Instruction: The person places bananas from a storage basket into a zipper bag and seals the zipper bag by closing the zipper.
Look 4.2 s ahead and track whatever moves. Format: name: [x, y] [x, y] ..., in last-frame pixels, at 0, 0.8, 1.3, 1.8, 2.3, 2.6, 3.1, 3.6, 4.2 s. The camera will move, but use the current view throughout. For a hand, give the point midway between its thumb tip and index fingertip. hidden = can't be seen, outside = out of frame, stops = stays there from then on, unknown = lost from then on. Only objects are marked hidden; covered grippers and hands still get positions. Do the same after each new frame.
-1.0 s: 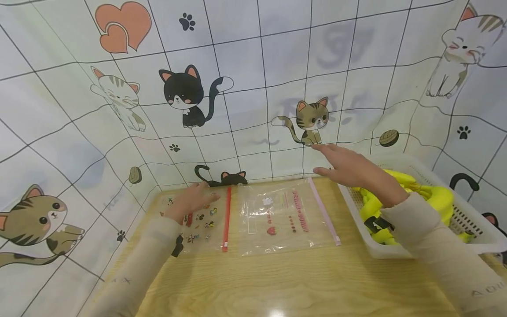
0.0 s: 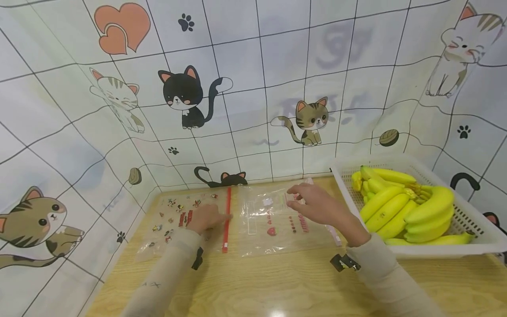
clear cartoon-printed bag with red zipper: [185, 220] [194, 218] [216, 214] [228, 214] [238, 216] [243, 219] [244, 221] [249, 224] [253, 223]
left hand: [227, 219] [231, 210] [252, 208] [266, 208] [276, 213] [280, 214] [279, 217] [279, 223] [272, 216]
right hand: [292, 198] [290, 204] [287, 205] [283, 204] [283, 204] [284, 206] [285, 211] stops

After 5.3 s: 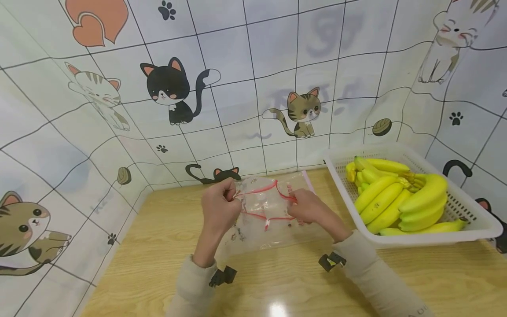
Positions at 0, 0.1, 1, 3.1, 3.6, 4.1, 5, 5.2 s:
bunch of long yellow bananas: [425, 203] [425, 203] [425, 203] hidden hidden [433, 169] [332, 152] [314, 158]
left hand: [230, 203] [234, 201] [242, 189] stops
right hand: [295, 210] [291, 211] [285, 196] unknown

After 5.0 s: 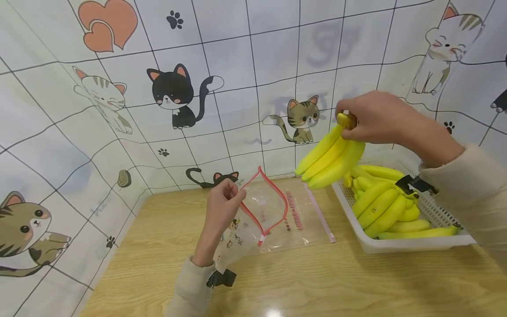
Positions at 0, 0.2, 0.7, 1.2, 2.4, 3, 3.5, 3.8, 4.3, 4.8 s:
clear cartoon-printed bag with red zipper: [248, 221] [247, 221] [246, 222] [245, 227] [245, 227] [243, 228] [241, 229] [241, 229] [237, 230] [232, 232]
bunch of long yellow bananas: [333, 157] [315, 162] [289, 182] [274, 191] [263, 197] [257, 202] [253, 208] [254, 210] [251, 211] [241, 220]
left hand: [243, 194] [243, 194] [245, 190] [246, 189] [248, 187] [251, 187] stops
right hand: [344, 128] [329, 134] [305, 160] [292, 177] [278, 190] [270, 195] [267, 202] stops

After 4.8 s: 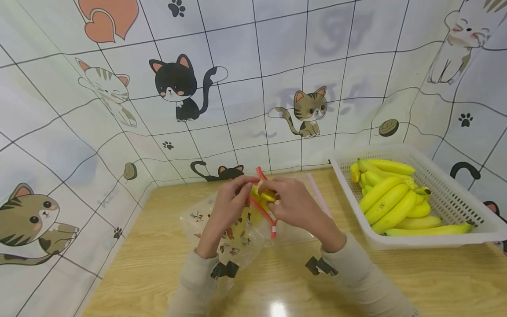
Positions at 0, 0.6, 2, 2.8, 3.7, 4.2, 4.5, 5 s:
clear cartoon-printed bag with red zipper: [236, 227] [241, 223] [247, 230] [246, 230] [242, 220] stops
bunch of long yellow bananas: [244, 216] [249, 212] [239, 237] [236, 239] [234, 234] stops
left hand: [258, 183] [261, 183] [268, 189] [267, 188] [243, 172] stops
right hand: [268, 198] [268, 197] [267, 212] [256, 208] [276, 190] [326, 171] [362, 156] unknown

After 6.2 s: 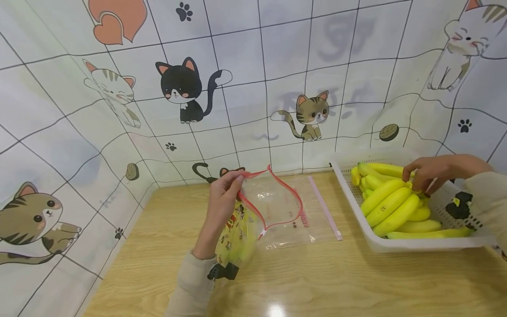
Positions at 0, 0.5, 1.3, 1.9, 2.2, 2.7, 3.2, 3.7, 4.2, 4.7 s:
bunch of yellow bananas with thick stem: [391, 204] [388, 202] [388, 188] [385, 167] [380, 161] [360, 165] [319, 173] [301, 176] [289, 186] [275, 191]
right hand: [412, 187] [403, 179] [390, 166] [388, 147] [384, 143] [363, 144] [331, 154] [313, 160] [303, 169] [292, 178]

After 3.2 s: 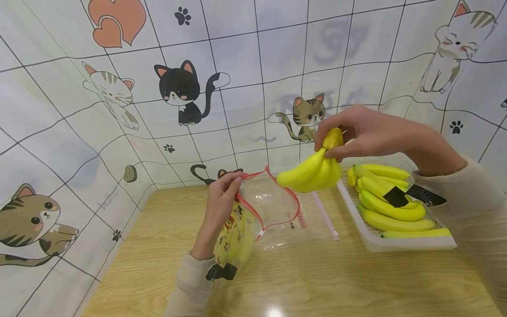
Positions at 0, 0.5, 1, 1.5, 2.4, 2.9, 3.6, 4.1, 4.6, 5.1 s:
bunch of yellow bananas with thick stem: [314, 171] [298, 175] [286, 185] [274, 190] [262, 197] [259, 200] [250, 211] [245, 218] [244, 224] [243, 227]
right hand: [326, 155] [309, 161] [299, 170] [289, 178] [274, 184] [270, 194] [262, 200] [258, 204] [257, 210] [256, 216]

